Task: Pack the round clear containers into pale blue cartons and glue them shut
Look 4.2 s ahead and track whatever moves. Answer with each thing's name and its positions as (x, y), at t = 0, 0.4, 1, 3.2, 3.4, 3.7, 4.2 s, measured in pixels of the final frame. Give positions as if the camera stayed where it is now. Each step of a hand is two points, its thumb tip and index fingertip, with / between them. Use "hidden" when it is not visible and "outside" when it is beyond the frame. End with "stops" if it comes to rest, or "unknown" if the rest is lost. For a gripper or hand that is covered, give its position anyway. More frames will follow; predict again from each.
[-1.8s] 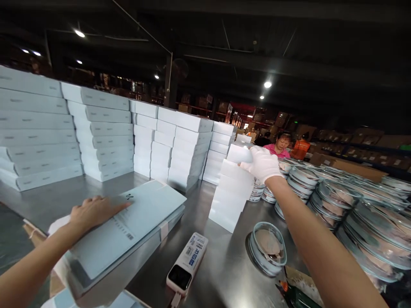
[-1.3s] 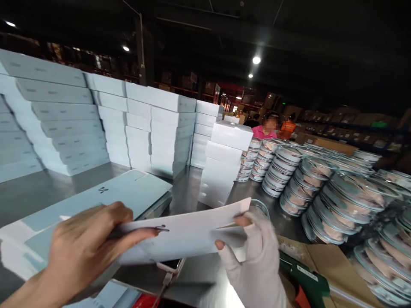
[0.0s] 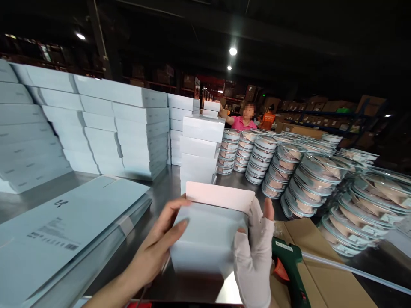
pale blue carton: (207, 235) (195, 261) (222, 299) (217, 292) (213, 294) (211, 307) (220, 306)
green hot glue gun: (288, 261) (288, 261) (288, 261) hidden (305, 272) (282, 258) (281, 277)
left hand: (186, 219)/(185, 206) (168, 262)/(176, 228) (205, 294)/(210, 270) outside/(202, 276) outside/(195, 275) outside/(188, 293) outside/(186, 276)
right hand: (243, 228)/(268, 203) (304, 245)/(296, 227) (325, 264)/(328, 268) unknown

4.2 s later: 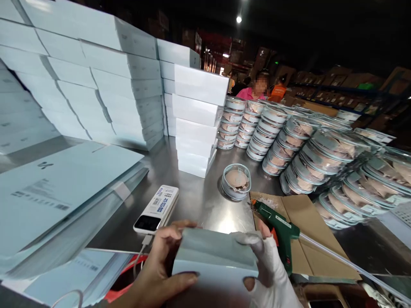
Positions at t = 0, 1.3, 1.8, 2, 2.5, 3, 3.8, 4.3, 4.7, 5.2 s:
pale blue carton: (215, 267) (161, 224) (212, 222) (206, 234) (215, 239) (211, 225) (202, 225) (198, 225) (205, 221) (216, 214)
green hot glue gun: (279, 228) (279, 228) (279, 228) (279, 228) (279, 228) (279, 228) (279, 228) (290, 232) (324, 221) (300, 223)
round clear container: (236, 181) (236, 179) (258, 185) (284, 192) (230, 209) (216, 207) hidden hidden hidden hidden
left hand: (190, 271)/(183, 239) (138, 217)/(150, 200) (193, 231)/(195, 191) (191, 253)/(198, 197) (201, 237)/(202, 193) (178, 216)/(193, 209) (192, 225)/(193, 208) (184, 229)/(190, 207) (190, 222)/(196, 202) (209, 223)/(213, 200)
right hand: (242, 286)/(251, 223) (231, 185)/(234, 181) unknown

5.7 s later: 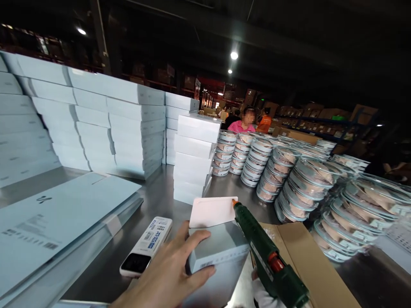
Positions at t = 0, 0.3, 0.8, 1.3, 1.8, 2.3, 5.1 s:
pale blue carton: (215, 252) (210, 255) (203, 257) (200, 259) (208, 240) (202, 94) hidden
green hot glue gun: (265, 252) (296, 256) (264, 249) (248, 242) stops
left hand: (207, 268)/(210, 238) (193, 260)/(201, 231) (176, 279)/(193, 244) (181, 271)/(187, 248) (170, 221)/(177, 205) (130, 226)/(140, 220) (50, 191)/(29, 185)
right hand: (258, 262)/(254, 256) (281, 277)/(275, 270) (273, 259)/(280, 250) (224, 290)/(225, 253) (240, 262)/(241, 230) (203, 116)/(210, 86) (176, 153)/(173, 157)

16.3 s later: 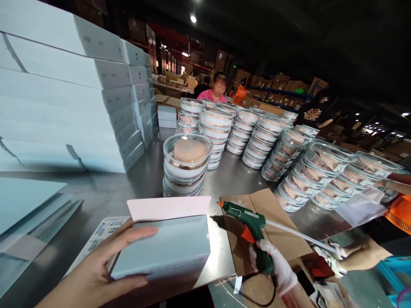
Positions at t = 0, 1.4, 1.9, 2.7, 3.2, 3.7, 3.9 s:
pale blue carton: (166, 246) (188, 227) (182, 239) (169, 245) (124, 240) (163, 164) (160, 174)
green hot glue gun: (247, 221) hidden hidden (209, 231) stops
stack of round clear containers: (186, 167) (186, 167) (186, 167) (186, 167) (194, 164) (198, 148) (198, 148)
left hand: (140, 265)/(149, 233) (170, 249)/(175, 220) (148, 274)/(164, 232) (149, 262)/(160, 254) (50, 222)/(45, 205) (64, 183)/(25, 174) outside

